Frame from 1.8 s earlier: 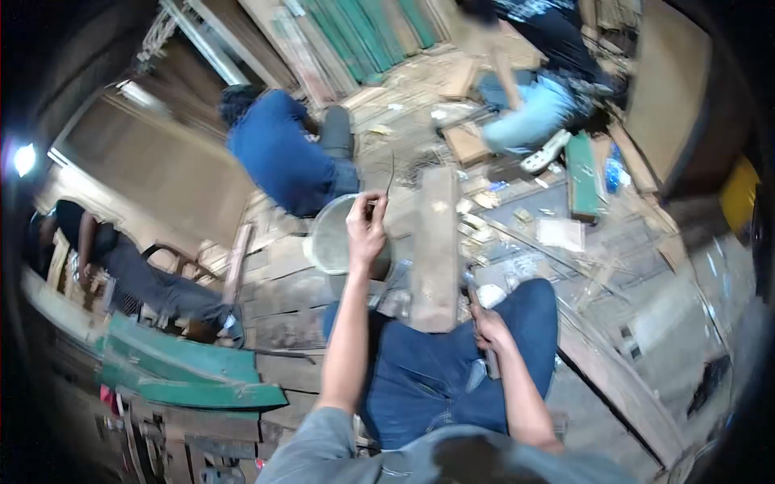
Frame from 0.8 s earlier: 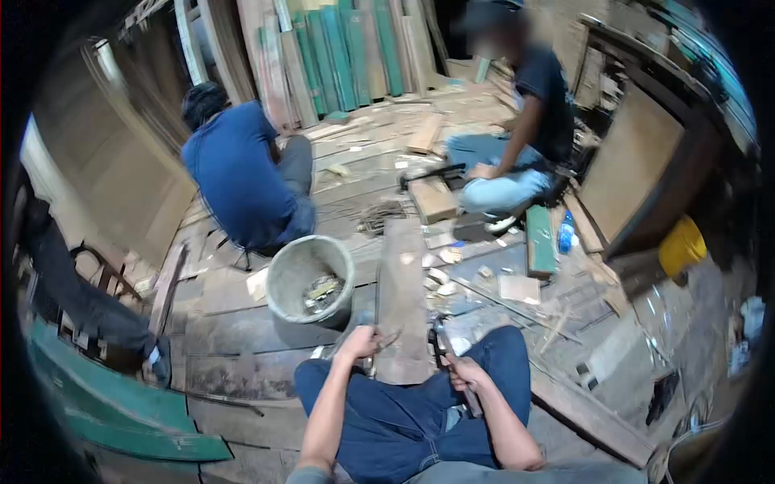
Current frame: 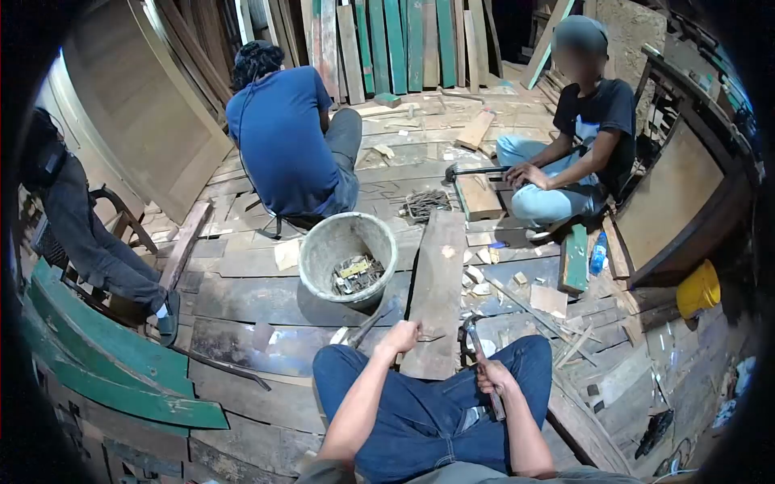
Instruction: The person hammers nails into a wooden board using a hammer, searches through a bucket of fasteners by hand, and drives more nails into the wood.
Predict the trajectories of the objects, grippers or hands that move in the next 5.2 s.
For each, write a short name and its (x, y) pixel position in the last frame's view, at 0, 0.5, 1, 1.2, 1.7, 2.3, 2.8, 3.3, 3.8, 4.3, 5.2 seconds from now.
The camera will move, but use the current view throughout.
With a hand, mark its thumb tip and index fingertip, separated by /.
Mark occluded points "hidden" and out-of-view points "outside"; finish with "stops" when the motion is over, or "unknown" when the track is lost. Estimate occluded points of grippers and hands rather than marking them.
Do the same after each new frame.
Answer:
claw hammer: (483, 365) (481, 362) (477, 362) (479, 361) (479, 361) (477, 363) (477, 362) (478, 360) (476, 360) (466, 347) (469, 347)
long bent nail: (429, 338) (425, 315) (427, 313) (430, 312) stops
left hand: (420, 332)/(419, 327) (412, 316)/(414, 311) (418, 307)/(415, 302) (420, 307)/(417, 303) (423, 314)/(422, 309) stops
right hand: (477, 353)/(484, 371) (476, 354)/(483, 371) (474, 354)/(481, 371) (474, 355)/(480, 372) (474, 356)/(481, 372) (473, 357)/(478, 373) (474, 356)/(479, 373) (474, 355)/(480, 372) (473, 355)/(475, 372) (463, 338)/(464, 358) (464, 340)/(466, 360)

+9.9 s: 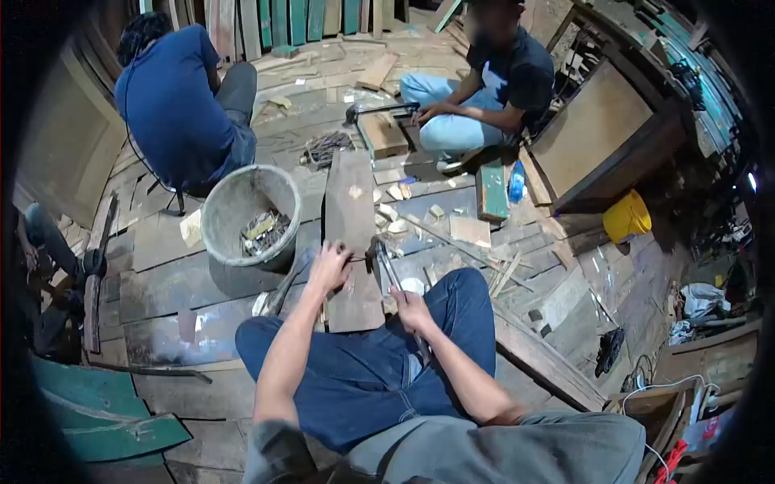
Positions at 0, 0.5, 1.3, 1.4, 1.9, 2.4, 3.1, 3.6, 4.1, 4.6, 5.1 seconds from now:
long bent nail: (360, 259) (354, 262) (348, 274) (348, 273) (358, 265) (353, 257) (355, 260) (355, 260) stops
left hand: (350, 266)/(350, 254) (349, 265)/(346, 261) (338, 266)/(350, 257) (340, 265)/(346, 258) (348, 268)/(343, 265) (342, 266)/(339, 264) (340, 266)/(339, 264) (345, 271)/(342, 268) (342, 268)/(337, 266) (345, 268)/(340, 273) (345, 268)/(338, 267)

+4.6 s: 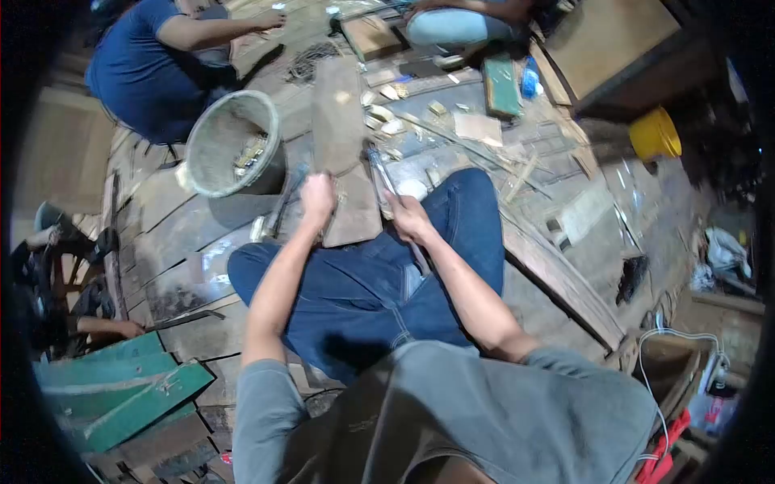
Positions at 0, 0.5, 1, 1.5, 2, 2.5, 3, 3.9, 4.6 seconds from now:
claw hammer: (397, 203) (391, 206) (388, 203) (384, 204) (386, 208) (389, 207) (384, 200) (374, 190) (367, 185)
long bent nail: (346, 171) (343, 174) (342, 173) (341, 174) (341, 172) (331, 169) (331, 138) (309, 148) (357, 166)
left hand: (332, 178)/(328, 184) (332, 178)/(326, 178) (330, 180)/(328, 179) (331, 181)/(328, 180) (331, 177)/(328, 176) (319, 176)/(317, 173) (327, 156)/(330, 152) (313, 148)/(313, 148) (351, 168)/(350, 177)
right hand: (387, 193)/(389, 214) (380, 196)/(387, 212) (382, 198)/(390, 216) (378, 200)/(391, 220) (378, 201)/(388, 220) (382, 198)/(389, 221) (376, 198)/(385, 218) (367, 193)/(375, 197) (360, 172)/(363, 172)

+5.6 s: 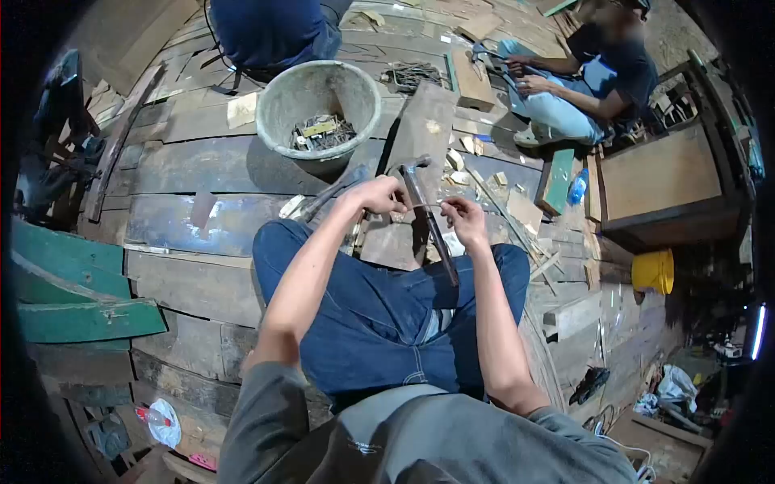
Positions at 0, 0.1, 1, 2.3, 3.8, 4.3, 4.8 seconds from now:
claw hammer: (432, 221) (432, 221) (446, 223) (505, 224) (440, 241) (437, 242) (445, 236)
long bent nail: (426, 206) (423, 206) (386, 205) (408, 193) stops
left hand: (401, 212)/(404, 206) (400, 210)/(404, 205) (368, 210)/(370, 207) (389, 197)/(391, 193) stops
right hand: (441, 206)/(440, 204) (440, 204)/(440, 203) (441, 235)/(445, 248) (503, 240)/(493, 269) (438, 255)/(440, 272) stops

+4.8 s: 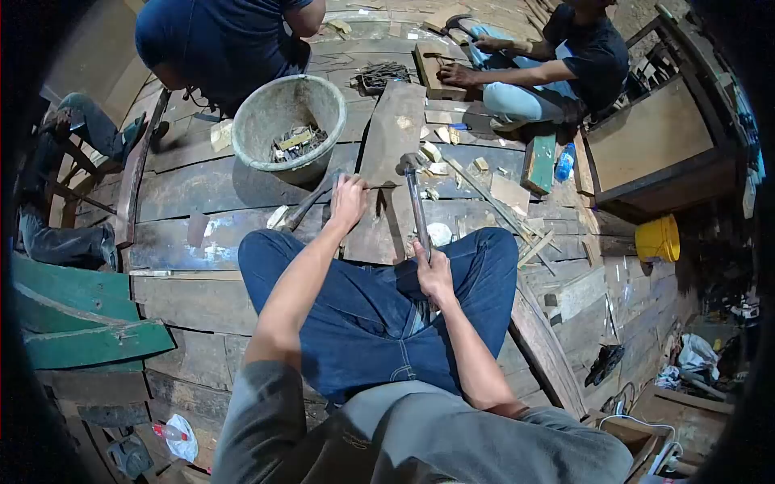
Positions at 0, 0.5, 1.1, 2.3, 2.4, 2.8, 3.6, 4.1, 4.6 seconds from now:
right hand: (415, 245)/(422, 265) (416, 243)/(419, 260) (413, 245)/(417, 259) (409, 247)/(415, 253) (412, 240)/(416, 247) (415, 241)/(415, 251) (416, 238)/(417, 254) (414, 244)/(415, 254) (414, 238)/(416, 246)

